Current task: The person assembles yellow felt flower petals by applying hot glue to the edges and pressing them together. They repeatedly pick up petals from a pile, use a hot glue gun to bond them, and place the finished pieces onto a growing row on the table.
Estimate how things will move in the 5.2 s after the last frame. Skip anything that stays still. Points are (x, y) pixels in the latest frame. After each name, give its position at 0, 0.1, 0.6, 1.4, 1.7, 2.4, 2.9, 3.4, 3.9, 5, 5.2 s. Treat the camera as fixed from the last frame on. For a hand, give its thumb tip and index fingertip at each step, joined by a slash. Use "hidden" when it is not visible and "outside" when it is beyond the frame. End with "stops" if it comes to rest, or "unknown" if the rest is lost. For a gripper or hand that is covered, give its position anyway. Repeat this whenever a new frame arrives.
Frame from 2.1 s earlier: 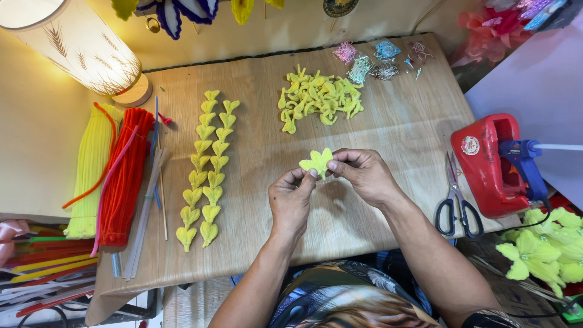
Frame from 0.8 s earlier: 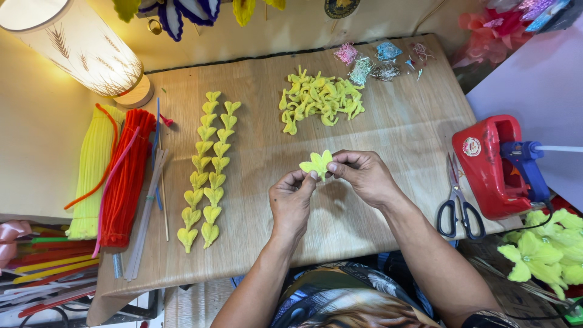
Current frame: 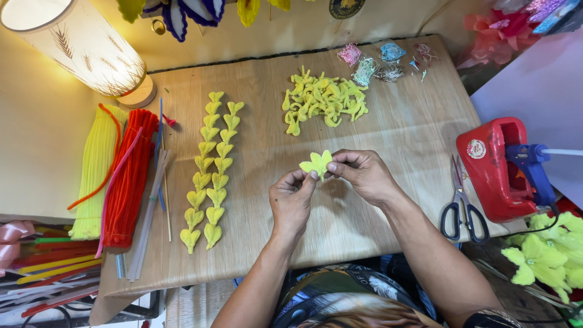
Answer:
yellow three-petal flower piece: (317, 163) (315, 162) (313, 160) (269, 85) stops
yellow heart-shaped petal pair: (235, 108) (235, 108) (235, 108) hidden hidden (239, 104) (245, 94) (283, 162) (311, 155) (328, 155) (327, 154)
blue hot glue gun: (529, 161) (529, 161) (529, 161) (529, 161) (529, 161) (529, 161) (529, 161) (526, 161) (542, 148) (389, 174) (387, 174)
left hand: (318, 171)/(316, 171) (316, 170)/(316, 171) (311, 170)/(310, 171) (260, 92)/(263, 94) (245, 76)/(243, 88) (232, 107)/(233, 108) (243, 100)/(240, 97) (285, 173)/(284, 168) (309, 165)/(308, 166) (326, 164)/(327, 165) (325, 163)/(326, 164)
right hand: (327, 166)/(326, 167) (326, 165)/(324, 166) (326, 155)/(325, 161) (355, 186)/(349, 188) (354, 184)/(349, 184) (339, 179)/(333, 176) (347, 165)/(344, 160) (512, 181)/(540, 185) (518, 171)/(520, 163) (384, 179)/(378, 202) (383, 181)/(377, 204)

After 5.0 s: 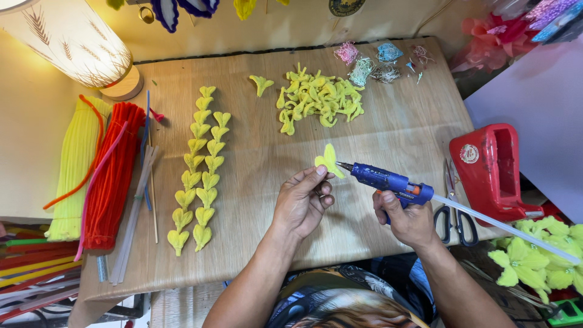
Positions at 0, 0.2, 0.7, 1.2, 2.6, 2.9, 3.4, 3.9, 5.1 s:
yellow heart-shaped petal pair: (328, 161) (327, 160) (302, 150) (304, 158) (296, 148) (294, 149) (299, 152) (307, 161) (307, 159)
blue hot glue gun: (390, 183) (388, 183) (446, 185) (523, 163) (528, 170) stops
single yellow petal: hidden hidden hidden hidden (309, 182) (308, 179) (317, 181) (331, 161) (324, 156)
left hand: (323, 169)/(324, 170) (322, 167)/(323, 169) (300, 160)/(300, 162) (300, 167)/(298, 170) (296, 158)/(295, 155) (292, 160)/(292, 157) (295, 160)/(296, 159) (304, 169)/(303, 171) (307, 167)/(304, 166)
right hand: (383, 186)/(375, 208) (382, 188)/(374, 211) (436, 197)/(441, 210) (504, 163)/(528, 182) (310, 177)/(311, 180) (307, 178)/(308, 184) (323, 173)/(323, 181) (336, 158)/(335, 161) (328, 155)/(328, 157)

